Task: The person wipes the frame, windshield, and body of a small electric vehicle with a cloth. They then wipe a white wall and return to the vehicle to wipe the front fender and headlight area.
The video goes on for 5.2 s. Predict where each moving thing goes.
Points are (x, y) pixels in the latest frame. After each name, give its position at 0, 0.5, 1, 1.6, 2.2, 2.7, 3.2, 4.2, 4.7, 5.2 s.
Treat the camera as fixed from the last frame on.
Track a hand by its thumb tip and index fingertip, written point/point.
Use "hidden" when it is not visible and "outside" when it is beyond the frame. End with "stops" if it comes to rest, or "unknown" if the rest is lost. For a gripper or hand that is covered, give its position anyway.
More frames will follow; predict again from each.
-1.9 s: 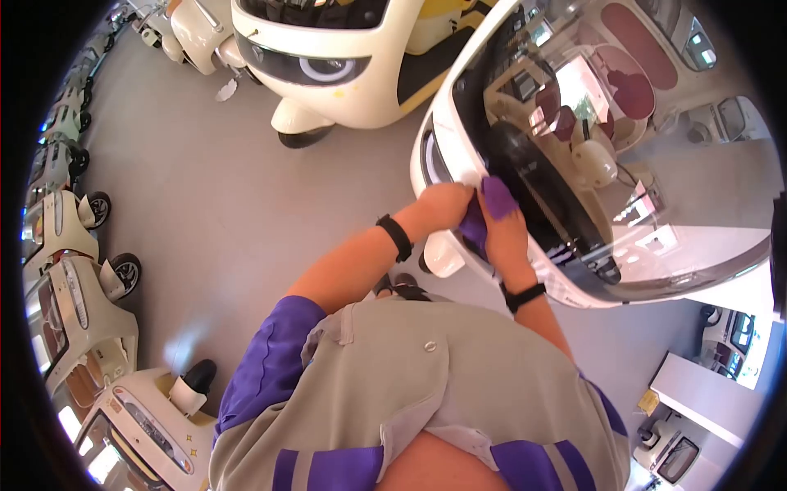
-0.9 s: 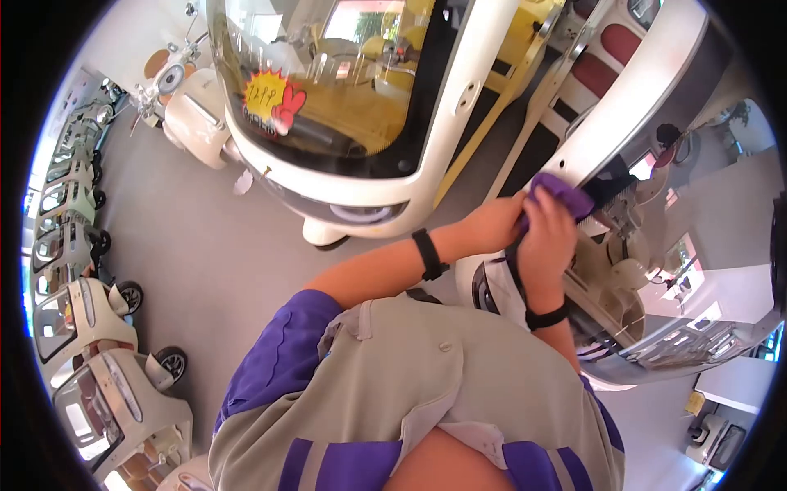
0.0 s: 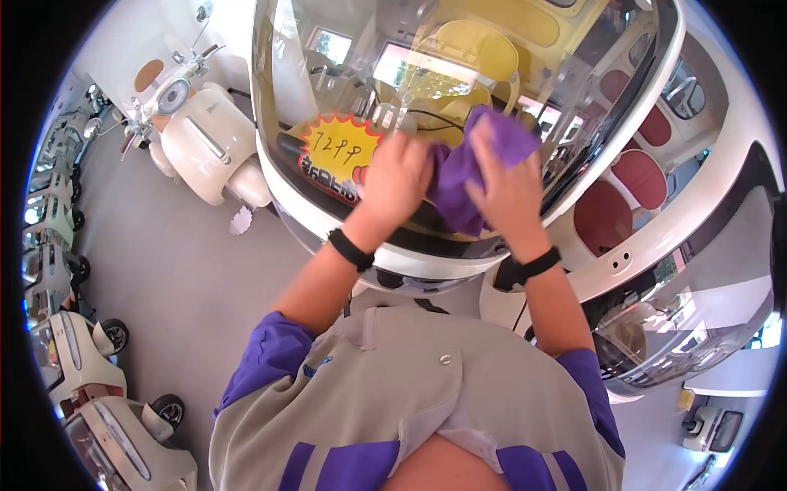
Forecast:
purple cloth: (471, 162) (459, 170) (605, 135) (657, 111) (667, 96) (667, 100) (655, 54) (612, 165) (552, 226) (547, 210)
left hand: (427, 159)/(424, 143) (424, 204)/(431, 176) (563, 150)/(590, 123) (632, 107)/(654, 89) (657, 80)/(675, 69) (646, 85)/(666, 72) (663, 29)/(669, 19) (594, 165)/(617, 154) (529, 233)/(548, 225) (519, 231)/(540, 217)
right hand: (476, 175)/(477, 128) (452, 199)/(446, 169) (597, 154)/(617, 126) (653, 124)/(672, 108) (666, 102)/(682, 94) (661, 103)/(675, 98) (680, 46)/(682, 30) (601, 185)/(625, 161) (541, 250)/(558, 223) (531, 233)/(549, 210)

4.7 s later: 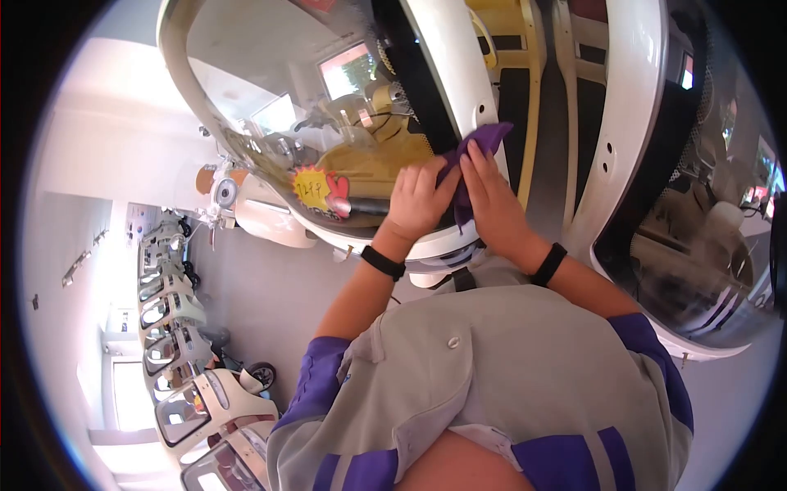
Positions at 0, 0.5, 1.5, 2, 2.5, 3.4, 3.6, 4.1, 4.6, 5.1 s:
purple cloth: (466, 160) (445, 147) (354, 226) (305, 219) (294, 215) (286, 208) (257, 191) (270, 194) (243, 168) (244, 166)
left hand: (443, 182)/(456, 162) (430, 185)/(434, 162) (349, 249)/(347, 243) (306, 227)/(298, 218) (302, 220)/(292, 218) (293, 222)/(289, 216) (265, 196)/(260, 192) (279, 205)/(277, 199) (254, 182)/(247, 175) (252, 167)/(245, 158)
right hand: (473, 191)/(462, 154) (451, 179)/(435, 150) (350, 244)/(337, 235) (311, 233)/(298, 224) (297, 230)/(288, 223) (286, 223)/(279, 217) (253, 196)/(249, 192) (269, 210)/(261, 202) (247, 190)/(239, 180) (243, 179)/(237, 170)

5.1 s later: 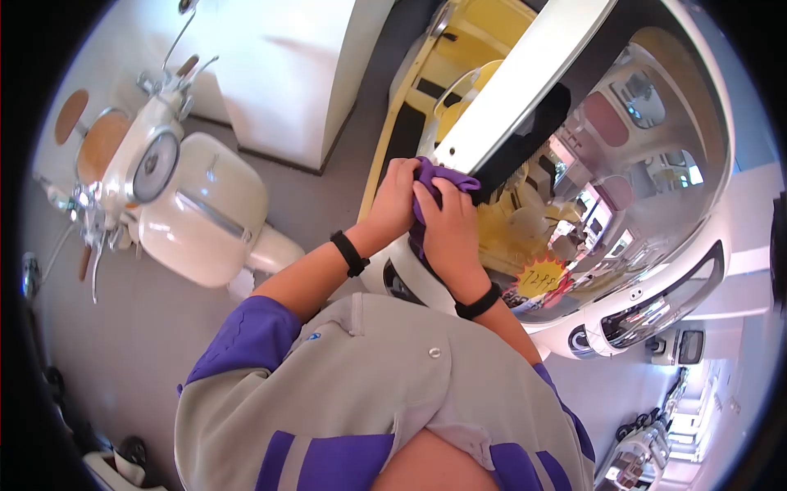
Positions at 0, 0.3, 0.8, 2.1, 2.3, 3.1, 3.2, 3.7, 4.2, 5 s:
purple cloth: (437, 188) (509, 105) (541, 60) (415, 184) (483, 127) (464, 150) (471, 148) (425, 215) (435, 272) (472, 309)
left hand: (420, 189)/(419, 161) (485, 80)/(493, 56) (505, 79)/(520, 31) (405, 209)/(410, 173) (449, 159)/(457, 118) (421, 173)/(437, 140) (427, 170)/(443, 138) (395, 229)/(408, 207) (416, 286)/(425, 270) (454, 320)/(467, 312)
right hand: (430, 216)/(421, 185) (518, 115)/(508, 77) (550, 89)/(536, 40) (410, 215)/(407, 186) (453, 164)/(456, 133) (448, 183)/(447, 152) (454, 179)/(454, 149) (420, 235)/(419, 214) (437, 296)/(434, 278) (472, 327)/(478, 314)

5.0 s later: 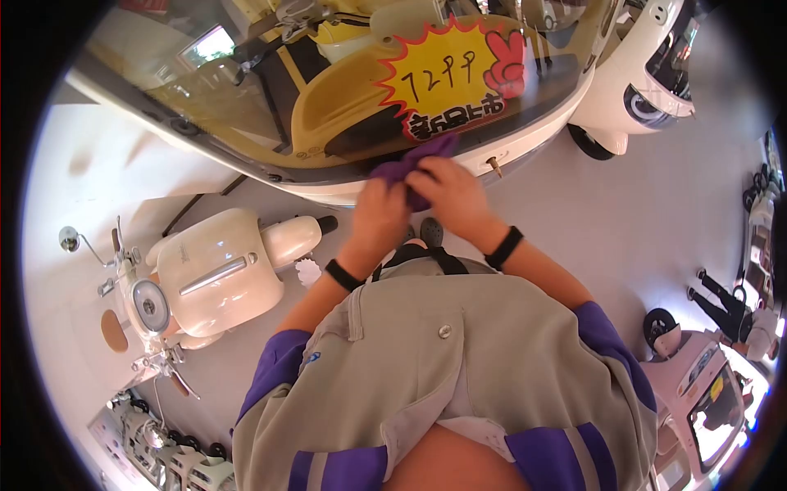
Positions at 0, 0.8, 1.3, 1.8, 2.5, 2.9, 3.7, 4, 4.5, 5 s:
purple cloth: (411, 171) (487, 154) (596, 84) (582, 109) (527, 164) (539, 154) (518, 147) (527, 143) (522, 137) (486, 164)
left hand: (404, 199)/(407, 179) (466, 178)/(467, 166) (597, 115)/(598, 100) (575, 146)/(579, 119) (512, 205)/(517, 192) (528, 186)/(534, 170) (509, 170)/(510, 159) (522, 166)/(519, 156) (509, 159)/(510, 152) (493, 187)/(494, 179)
right hand: (431, 191)/(417, 174) (502, 164)/(494, 147) (591, 92)/(596, 78) (585, 117)/(593, 97) (529, 180)/(544, 152) (534, 150)/(544, 136) (517, 139)/(523, 129) (528, 134)/(534, 123) (528, 136)/(533, 125) (479, 156)/(478, 149)

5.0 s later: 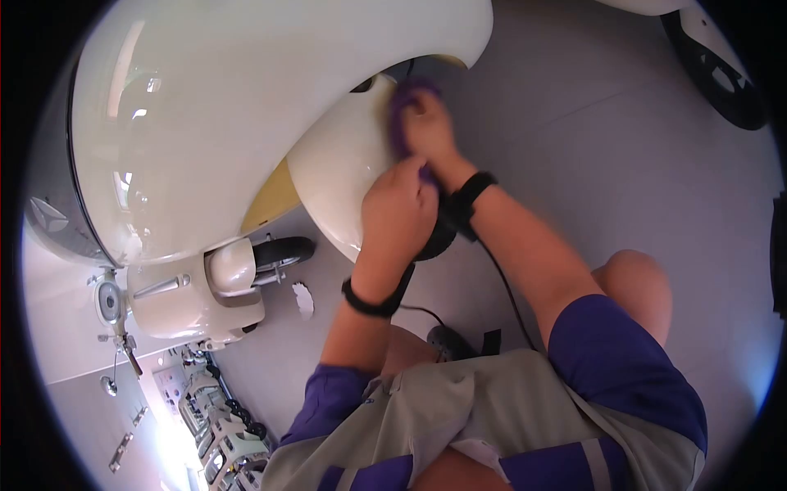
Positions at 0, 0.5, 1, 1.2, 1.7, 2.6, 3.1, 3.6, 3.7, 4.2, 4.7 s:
purple cloth: (408, 120) (400, 141) (314, 209) (312, 212) (345, 242) (337, 208) (310, 208) (314, 214) (312, 219) (311, 206) (304, 198)
left hand: (416, 181)/(420, 158) (384, 204)/(385, 185) (338, 246)/(335, 240) (353, 259)/(348, 256) (328, 242)/(326, 235) (325, 210)/(322, 203) (304, 213)/(298, 204) (306, 203)/(304, 188) (311, 215)/(304, 196) (307, 190)/(303, 180) (297, 181)/(296, 175)
right hand: (402, 109)/(405, 94) (401, 123)/(396, 101) (329, 213)/(308, 211) (325, 203)/(305, 203) (360, 257)/(341, 251) (326, 215)/(313, 188) (314, 201)/(296, 192) (319, 223)/(294, 215) (332, 237)/(307, 230) (309, 220)/(286, 217) (309, 214)/(287, 206)

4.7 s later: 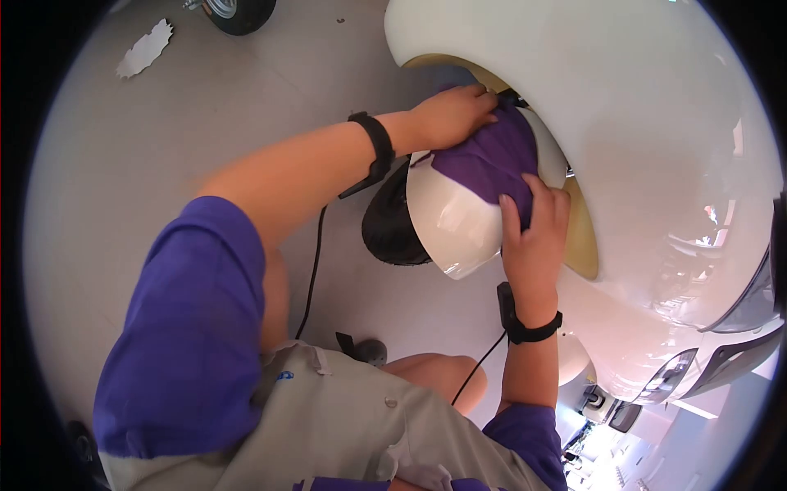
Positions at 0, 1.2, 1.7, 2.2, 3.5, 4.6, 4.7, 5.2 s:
purple cloth: (488, 150) (480, 237) (521, 237) (510, 245) (530, 236) (432, 107) (452, 106) (388, 78)
left hand: (491, 120)/(487, 107) (479, 261)/(506, 255) (510, 243)/(532, 233) (492, 247)/(520, 235) (543, 235)/(545, 226) (430, 80)/(428, 79) (445, 78)/(441, 76) (377, 73)/(381, 76)
right hand: (507, 202)/(523, 177) (460, 280)/(488, 254) (504, 266)/(528, 246) (491, 268)/(522, 249) (529, 243)/(520, 236) (468, 120)/(470, 111) (483, 116)/(489, 110) (423, 79)/(424, 76)

